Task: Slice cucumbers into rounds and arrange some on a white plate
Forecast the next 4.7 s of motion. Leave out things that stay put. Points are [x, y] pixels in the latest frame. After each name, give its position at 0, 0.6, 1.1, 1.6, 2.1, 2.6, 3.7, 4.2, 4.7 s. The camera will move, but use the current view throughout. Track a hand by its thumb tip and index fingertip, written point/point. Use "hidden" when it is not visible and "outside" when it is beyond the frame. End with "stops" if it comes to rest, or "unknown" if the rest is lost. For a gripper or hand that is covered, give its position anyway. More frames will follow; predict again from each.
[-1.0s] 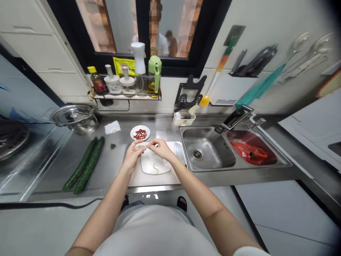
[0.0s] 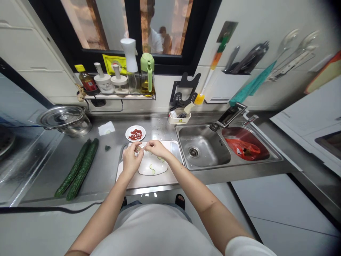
thin cucumber slice: [143, 148] [146, 151] [149, 159] [151, 166] [152, 168] stops
left hand: [142, 151]/[142, 144] [145, 154]/[144, 151] [147, 161]/[148, 161] [149, 167]/[151, 167] [148, 168]/[150, 170] [148, 168]/[150, 170] [151, 173]/[153, 170] stops
right hand: [144, 147]/[146, 150] [148, 149]/[152, 152] [152, 158]/[155, 160] [153, 163]/[156, 165] stops

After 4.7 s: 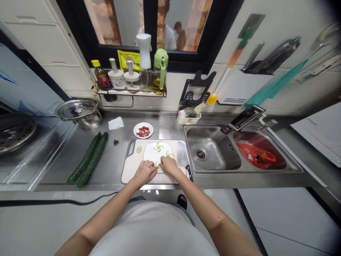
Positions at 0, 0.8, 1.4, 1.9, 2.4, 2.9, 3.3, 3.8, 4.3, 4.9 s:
thin cucumber slice: [139, 150] [139, 150] [139, 150] [139, 150] [139, 149] [151, 153] [153, 151] [153, 152] [151, 149] [149, 151]
left hand: [157, 171]/[158, 169] [156, 171]/[159, 169] [156, 170]/[157, 169] [139, 151]/[137, 149] [140, 150]/[139, 149] [151, 153]/[149, 149] [148, 149]/[149, 149] [152, 150]/[151, 147] [152, 150]/[149, 143] [150, 151]/[149, 144]
right hand: [160, 163]/[162, 162] [159, 165]/[161, 164] [160, 165]/[161, 165] [161, 161]/[162, 163] [160, 160]/[161, 163] [156, 153]/[154, 151] [157, 151]/[156, 153] [156, 152]/[154, 153] [155, 152]/[154, 155] [152, 153]/[151, 155]

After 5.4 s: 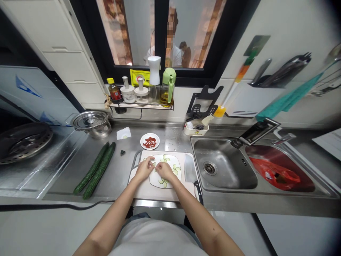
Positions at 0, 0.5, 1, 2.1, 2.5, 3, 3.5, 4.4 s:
left hand: [152, 166]/[154, 159] [152, 165]/[155, 160] [152, 166]/[155, 161] [153, 165]/[156, 163] [146, 162]/[148, 159] [142, 161]/[144, 158] [146, 161]/[144, 158] [145, 161]/[145, 159]

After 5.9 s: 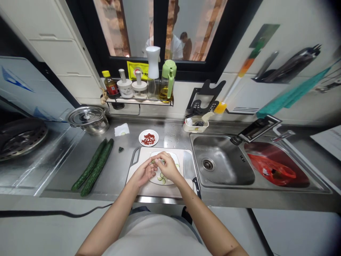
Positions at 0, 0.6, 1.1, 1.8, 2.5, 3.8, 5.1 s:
left hand: [152, 158]/[157, 158] [154, 161]/[153, 154] [153, 161]/[151, 160] [151, 163]/[151, 162] [150, 163]/[151, 163] [150, 164]/[150, 162] [153, 167]/[154, 165]

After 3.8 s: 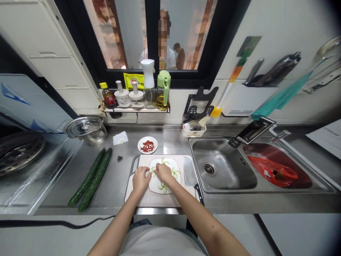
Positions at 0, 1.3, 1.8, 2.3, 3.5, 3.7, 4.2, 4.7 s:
left hand: [150, 172]/[150, 171] [153, 175]/[154, 174] [153, 175]/[154, 173] [151, 169]/[151, 167] [149, 147]/[150, 148] [149, 146]/[149, 147] [150, 145]/[151, 144] [153, 146]/[153, 147]
right hand: [156, 170]/[157, 169] [158, 169]/[157, 169] [157, 169]/[158, 169] [157, 169]/[157, 170] [177, 176]/[176, 179] [176, 172]/[175, 174] [169, 161]/[167, 162] [155, 146]/[154, 148]

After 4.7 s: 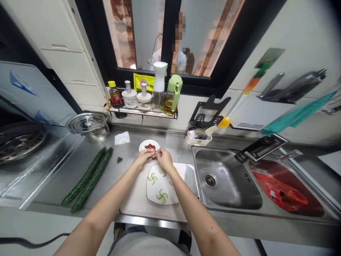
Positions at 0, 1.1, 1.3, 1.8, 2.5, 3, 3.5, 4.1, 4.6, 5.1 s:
small red chili piece: [156, 153] [158, 152] [158, 152] [158, 155] [163, 161] [164, 162] [165, 166] [164, 169] stops
left hand: [155, 152]/[154, 152] [150, 149]/[151, 149] [154, 150]/[155, 152] [159, 154]/[158, 156] [163, 161]/[161, 163] [163, 162]/[162, 165] [160, 164]/[159, 163] [162, 168]/[161, 168] stops
right hand: [157, 152]/[156, 154] [158, 151]/[157, 153] [159, 152]/[158, 154] [161, 155]/[159, 156] [166, 161]/[164, 161] [165, 163]/[165, 165] [168, 166]/[167, 168] [165, 169]/[166, 171] stops

